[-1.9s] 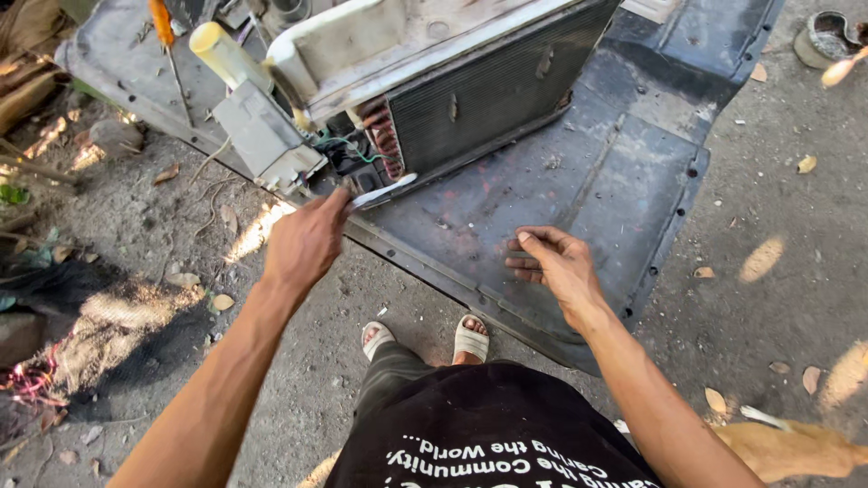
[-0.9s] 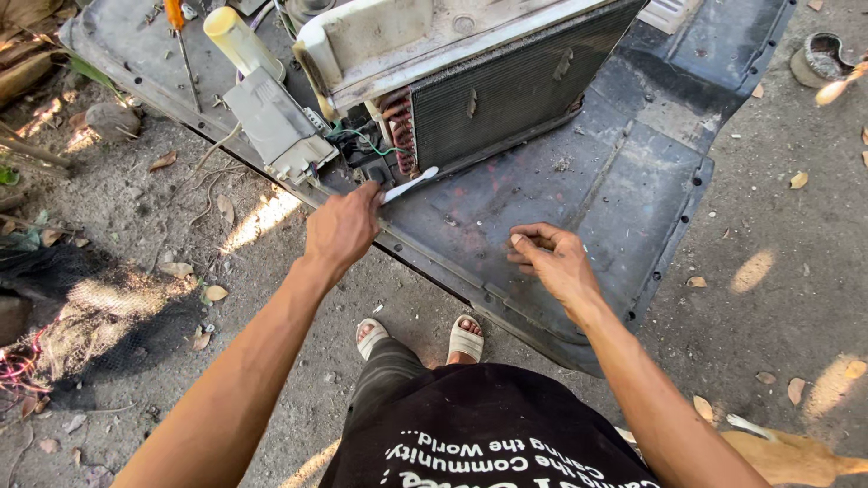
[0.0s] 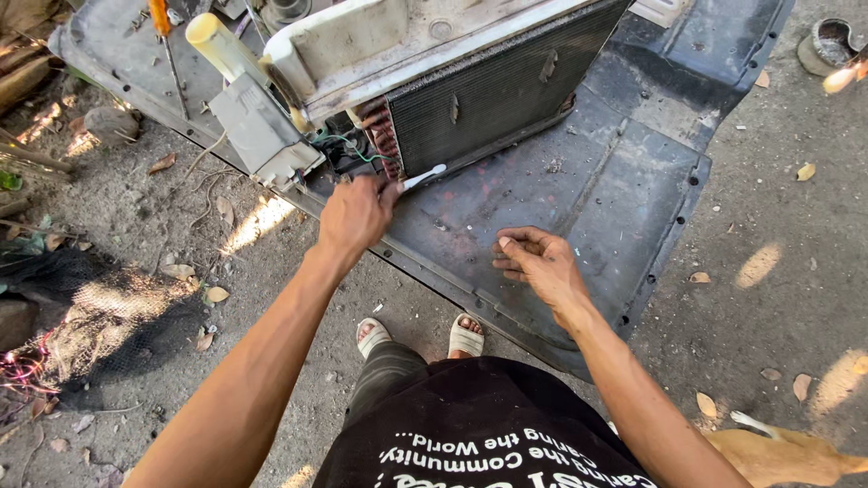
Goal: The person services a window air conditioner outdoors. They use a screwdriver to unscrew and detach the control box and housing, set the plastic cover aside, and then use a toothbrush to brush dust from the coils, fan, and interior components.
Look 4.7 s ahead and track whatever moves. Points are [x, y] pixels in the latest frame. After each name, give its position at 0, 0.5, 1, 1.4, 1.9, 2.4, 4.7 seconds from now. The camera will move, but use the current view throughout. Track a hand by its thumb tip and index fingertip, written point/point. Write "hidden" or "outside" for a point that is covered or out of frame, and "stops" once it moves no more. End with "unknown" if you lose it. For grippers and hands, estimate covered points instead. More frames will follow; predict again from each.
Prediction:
white toothbrush: [414, 182] [391, 181] [383, 159] [384, 193] [382, 184] [377, 171] hidden
left hand: [397, 187]/[388, 189] [368, 183]/[358, 180] [347, 171]/[336, 180] [356, 198]/[351, 192] [346, 193]/[343, 196] [340, 187]/[328, 194] [389, 140]/[372, 140]
right hand: [505, 241]/[499, 235] [510, 245]/[502, 239] [512, 249]/[503, 243] [512, 254]/[503, 248] [506, 258]/[498, 253] [498, 258]/[490, 251] [484, 133]/[499, 97]

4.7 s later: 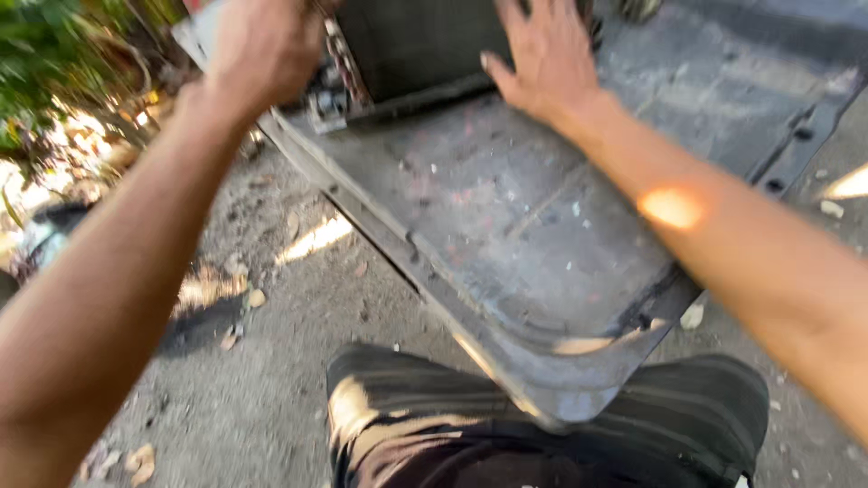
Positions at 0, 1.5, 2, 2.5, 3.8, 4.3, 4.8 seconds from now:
white toothbrush: hidden hidden hidden hidden [534, 89] [374, 118] [470, 40]
left hand: [323, 5]/[314, 15] outside unknown

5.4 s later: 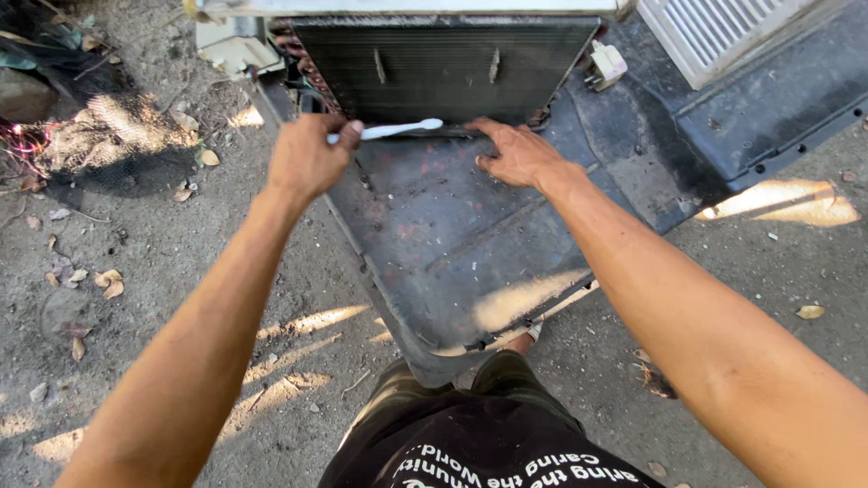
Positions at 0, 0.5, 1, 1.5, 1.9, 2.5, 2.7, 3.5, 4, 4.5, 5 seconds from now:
white toothbrush: [385, 131] [502, 74] [573, 133] [580, 54] [566, 66] [569, 92] [536, 46] [349, 3] [275, 93] [314, 188] [409, 306]
window air conditioner unit: [414, 57] [414, 57] [414, 57] [414, 57] [414, 57] [414, 57] [414, 57] outside [430, 51] [480, 114] [507, 117]
left hand: [360, 127]/[350, 131] [458, 97]/[443, 93] [558, 182]/[540, 183] [573, 103]/[553, 111] [575, 93]/[554, 105] [593, 121]/[574, 153] [611, 50]/[556, 99] outside/[390, 47] [350, 114]/[309, 105] [402, 229]/[363, 235] [493, 291]/[456, 317]
right hand: [481, 162]/[475, 123] [558, 113]/[557, 137] [570, 155]/[547, 157] [630, 116]/[598, 130] [636, 76]/[609, 95] [590, 13]/[577, 12] outside outside [632, 11]/outside [724, 126]/[690, 91] [778, 116]/[689, 61]

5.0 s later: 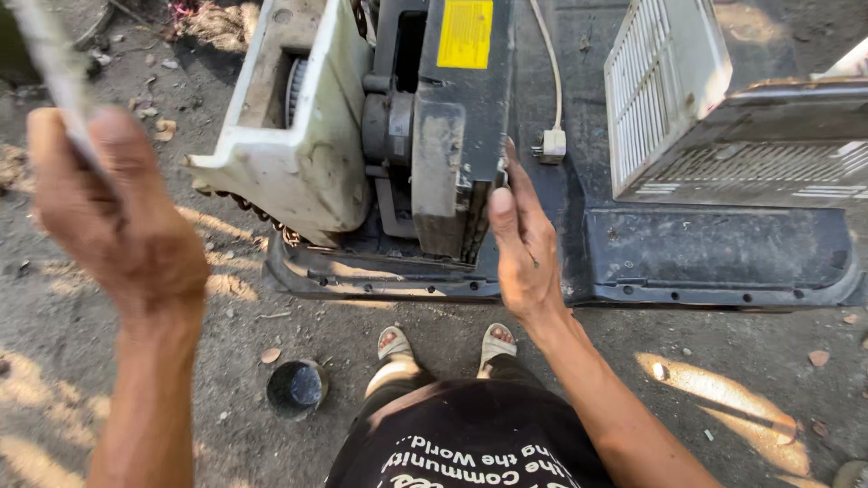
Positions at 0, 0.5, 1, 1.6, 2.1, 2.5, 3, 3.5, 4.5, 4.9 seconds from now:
white toothbrush: [65, 88] [432, 141] [518, 251] [500, 284] [498, 296] [496, 288] [462, 274] [471, 240] [491, 137] [508, 134]
window air conditioner unit: [380, 122] [354, 120] [331, 159] stops
left hand: [132, 123]/[154, 161] [423, 181]/[395, 187] [542, 280]/[518, 264] [447, 322]/[429, 330] [428, 334]/[410, 339] [428, 328]/[410, 331] [431, 325]/[414, 328] [437, 326]/[420, 326] [456, 232]/[412, 189] [452, 221]/[418, 174]
right hand: [500, 201]/[511, 151] [491, 242]/[492, 176] [531, 251]/[490, 243] [499, 259]/[481, 272] [496, 277]/[477, 285] [498, 287]/[480, 299] [478, 293]/[464, 306] [486, 263]/[463, 271] [491, 128]/[481, 144] [507, 125]/[495, 139]

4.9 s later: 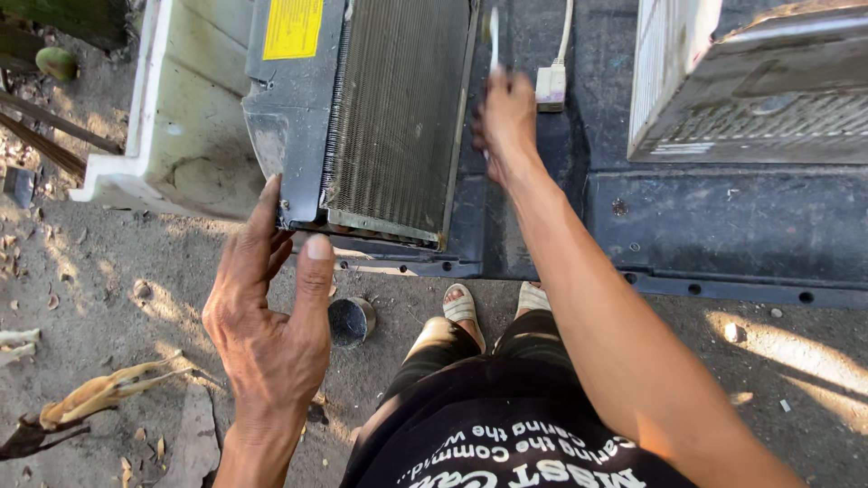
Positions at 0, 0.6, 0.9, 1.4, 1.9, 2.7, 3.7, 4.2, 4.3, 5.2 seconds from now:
white toothbrush: [494, 65] [409, 20] [425, 24] [355, 174] [262, 117] outside [126, 65] [226, 219] [228, 189] [308, 265]
left hand: [317, 238]/[272, 179] [302, 231]/[270, 179] [303, 232]/[271, 180] [262, 227]/[234, 175] [185, 217]/[164, 170] [70, 88]/[140, 98] [95, 94]/[114, 87] [205, 241]/[211, 238] [212, 228]/[217, 224] [287, 263]/[274, 256]
right hand: [488, 53]/[479, 74] [437, 56]/[421, 74] [452, 61]/[441, 87] [423, 148]/[448, 156] outside [125, 162]/[145, 104] [338, 238]/[344, 160] [306, 229]/[319, 133] [319, 222]/[335, 138] [398, 183]/[449, 198]

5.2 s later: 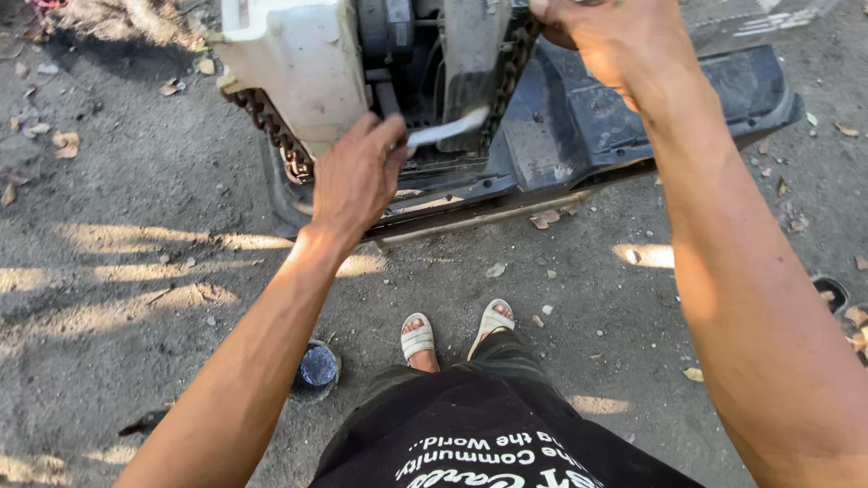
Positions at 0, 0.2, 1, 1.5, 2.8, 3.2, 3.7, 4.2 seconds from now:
white toothbrush: [434, 134] [426, 72] [492, 61] [489, 80] [484, 25] [488, 40] [458, 103] [447, 207]
left hand: [409, 141]/[395, 138] [406, 117]/[392, 120] [485, 111]/[485, 114] [484, 108]/[482, 112] [479, 84]/[470, 88] [478, 108]/[473, 111] [453, 132]/[446, 134] [444, 230]/[437, 232]
right hand: [545, 11]/[569, 26] outside/[565, 7] outside/[547, 15] outside outside outside outside outside

